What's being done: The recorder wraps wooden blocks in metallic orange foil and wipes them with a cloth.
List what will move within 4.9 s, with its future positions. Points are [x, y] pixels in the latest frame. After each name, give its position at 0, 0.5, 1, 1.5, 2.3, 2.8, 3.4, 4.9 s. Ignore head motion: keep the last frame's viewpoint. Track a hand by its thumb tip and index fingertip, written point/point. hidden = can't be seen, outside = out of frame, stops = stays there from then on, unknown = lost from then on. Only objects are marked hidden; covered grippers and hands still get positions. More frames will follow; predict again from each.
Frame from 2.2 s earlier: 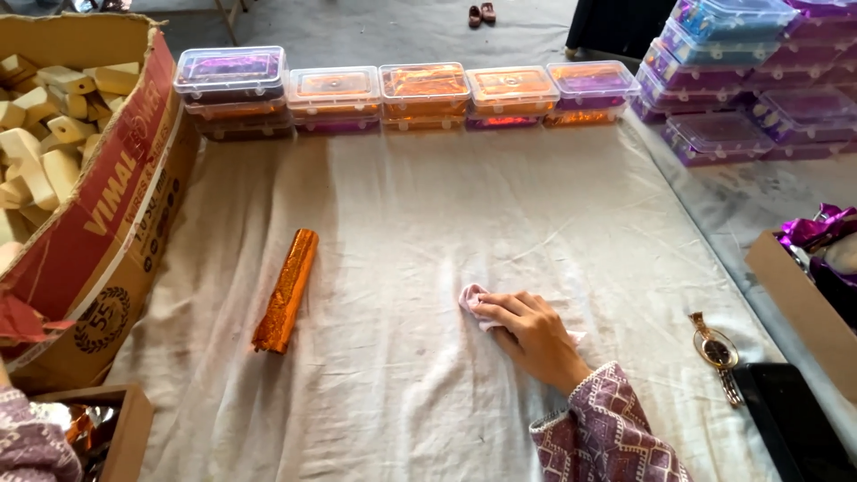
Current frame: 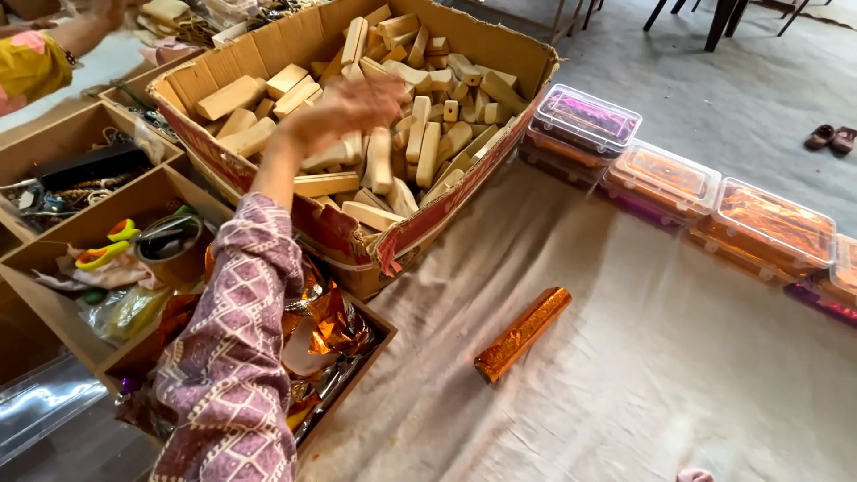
left hand: [393, 110]/[408, 81] [323, 96]/[323, 87] [339, 117]/[343, 104] [340, 124]/[326, 106] outside outside outside outside

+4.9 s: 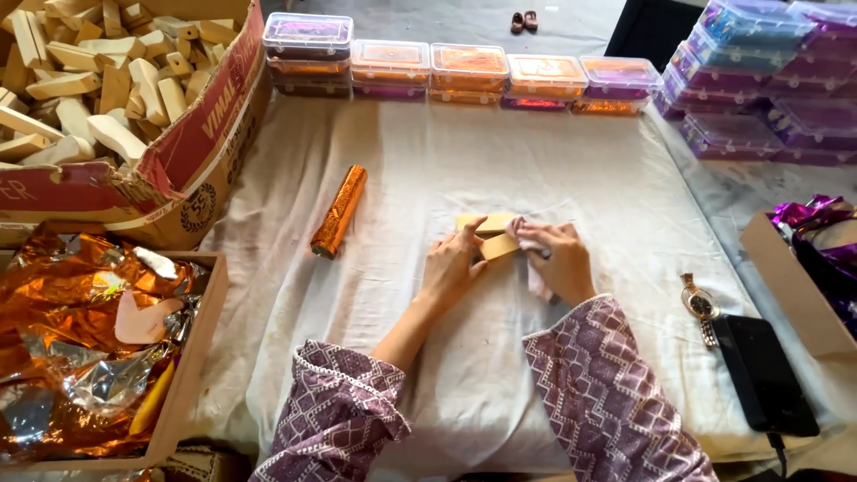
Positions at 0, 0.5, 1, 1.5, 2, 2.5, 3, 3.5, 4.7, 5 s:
pale pink cloth: [528, 244] [526, 244] [527, 238] [518, 257] [531, 241] [521, 235] [518, 236] [510, 238] [503, 234] [489, 243]
right hand: [528, 248]/[522, 228] [526, 249]/[519, 231] [529, 248]/[524, 228] [519, 257]/[513, 243] [526, 248]/[526, 231] [521, 250]/[515, 227] [519, 246]/[516, 230] [516, 251]/[511, 239] [502, 248]/[493, 236] [499, 258]/[495, 247]

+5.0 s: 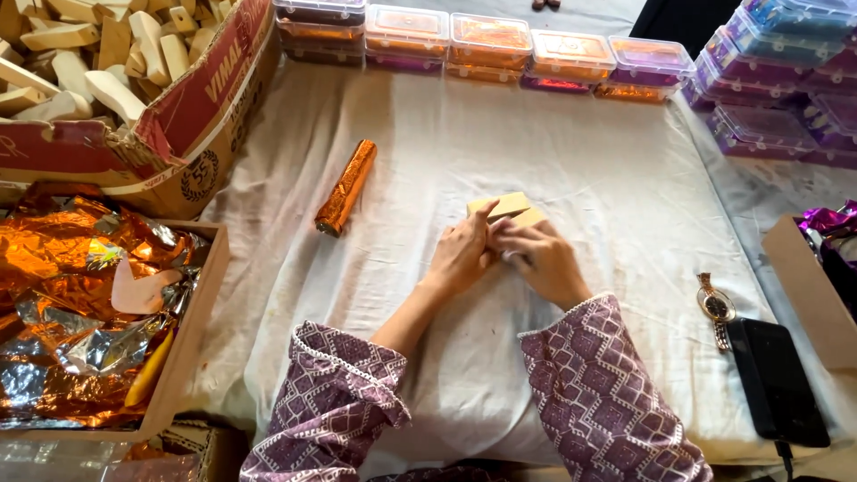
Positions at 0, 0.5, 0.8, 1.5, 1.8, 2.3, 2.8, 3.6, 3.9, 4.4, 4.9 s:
pale pink cloth: [503, 232] [508, 230] [536, 224] [551, 238] [551, 236] [544, 246] [524, 242] [561, 235] [588, 237] [586, 242] [572, 239]
grooved wooden block: [520, 222] [524, 221] [512, 230] [514, 210] [528, 227] [535, 230] [509, 236] [544, 263] [563, 264] [535, 247] [535, 245]
left hand: [492, 253]/[491, 197] [496, 254]/[495, 202] [497, 254]/[493, 216] [512, 232]/[494, 196] [532, 267]/[522, 217] [529, 270]/[531, 212] [531, 269]/[504, 190] [545, 278]/[546, 242] [550, 282]/[555, 254] [524, 261]/[516, 233] [523, 260]/[516, 231]
right hand: [513, 248]/[509, 236] [519, 246]/[514, 235] [536, 232]/[530, 213] [565, 215]/[558, 201] [583, 204]/[551, 180] [557, 209]/[535, 201] [513, 235]/[510, 212] [583, 211]/[564, 234] [624, 215]/[602, 229] [627, 227]/[618, 228] [600, 217]/[602, 219]

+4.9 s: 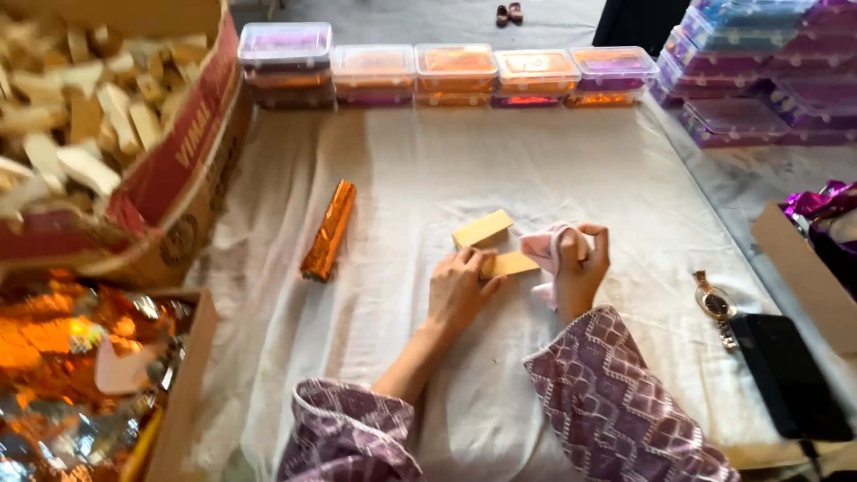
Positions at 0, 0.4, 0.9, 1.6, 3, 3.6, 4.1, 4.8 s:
pale pink cloth: [548, 254] [505, 267] [499, 253] [510, 251] [517, 243] [487, 264] [492, 257] [520, 263]
grooved wooden block: [512, 264] [498, 270] [496, 266] [493, 260] [500, 257] [512, 251] [511, 248] [509, 243]
left hand: [501, 280]/[491, 252] [498, 280]/[481, 223] [496, 274]/[485, 226] [493, 278]/[473, 215] [493, 279]/[478, 223] [487, 279]/[478, 226] [486, 277]/[473, 227] [486, 256]/[497, 264]
right hand: [571, 230]/[574, 232] [508, 256]/[519, 246] [495, 259]/[496, 244] [506, 257]/[508, 243] [520, 249]/[517, 237] [488, 269]/[489, 261] [489, 262]/[485, 254] [548, 225]/[527, 211]

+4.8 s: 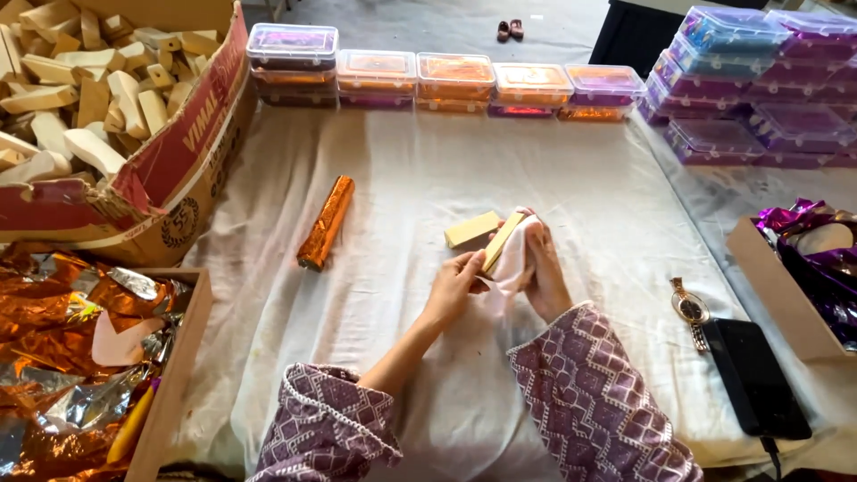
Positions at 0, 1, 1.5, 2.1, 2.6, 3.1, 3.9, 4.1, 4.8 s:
pale pink cloth: [513, 260] [515, 274] [525, 266] [508, 257] [516, 261] [515, 262] [479, 261] [522, 268] [493, 261]
grooved wooden block: [502, 241] [502, 215] [493, 265] [483, 262] [487, 262] [485, 259] [506, 252] [491, 257] [481, 262]
left hand: [480, 253]/[490, 262] [491, 268]/[494, 235] [479, 282]/[487, 254] [477, 276]/[463, 221] [477, 278]/[471, 227] [476, 275]/[471, 226] [473, 275]/[468, 227] [476, 273]/[471, 242] [477, 274]/[468, 255]
right hand: [540, 223]/[520, 210] [516, 241]/[506, 235] [515, 246]/[509, 236] [493, 265]/[495, 248] [504, 263]/[503, 244] [499, 261]/[499, 249] [478, 277]/[473, 265] [516, 255]/[514, 244] [493, 267]/[492, 256]

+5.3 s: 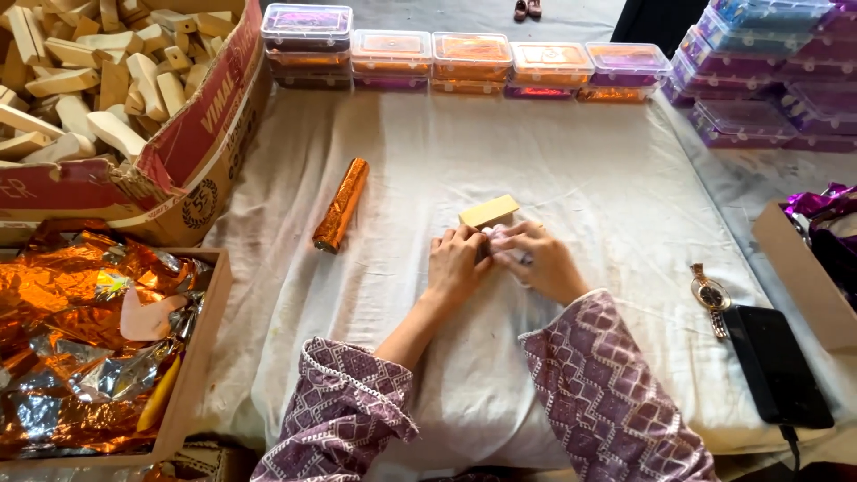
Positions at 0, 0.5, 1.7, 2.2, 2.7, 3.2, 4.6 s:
pale pink cloth: [505, 244] [517, 249] [503, 249] [501, 248] [501, 250] [501, 246] [532, 243]
grooved wooden block: [499, 246] [501, 246] hidden [517, 237] [517, 237] [517, 236] [501, 242]
right hand: [500, 256]/[500, 244] [513, 248]/[511, 237] [498, 252]/[494, 243] [497, 255]/[492, 239] [496, 252]/[490, 237] [497, 249]/[491, 236] [534, 241]/[535, 233]

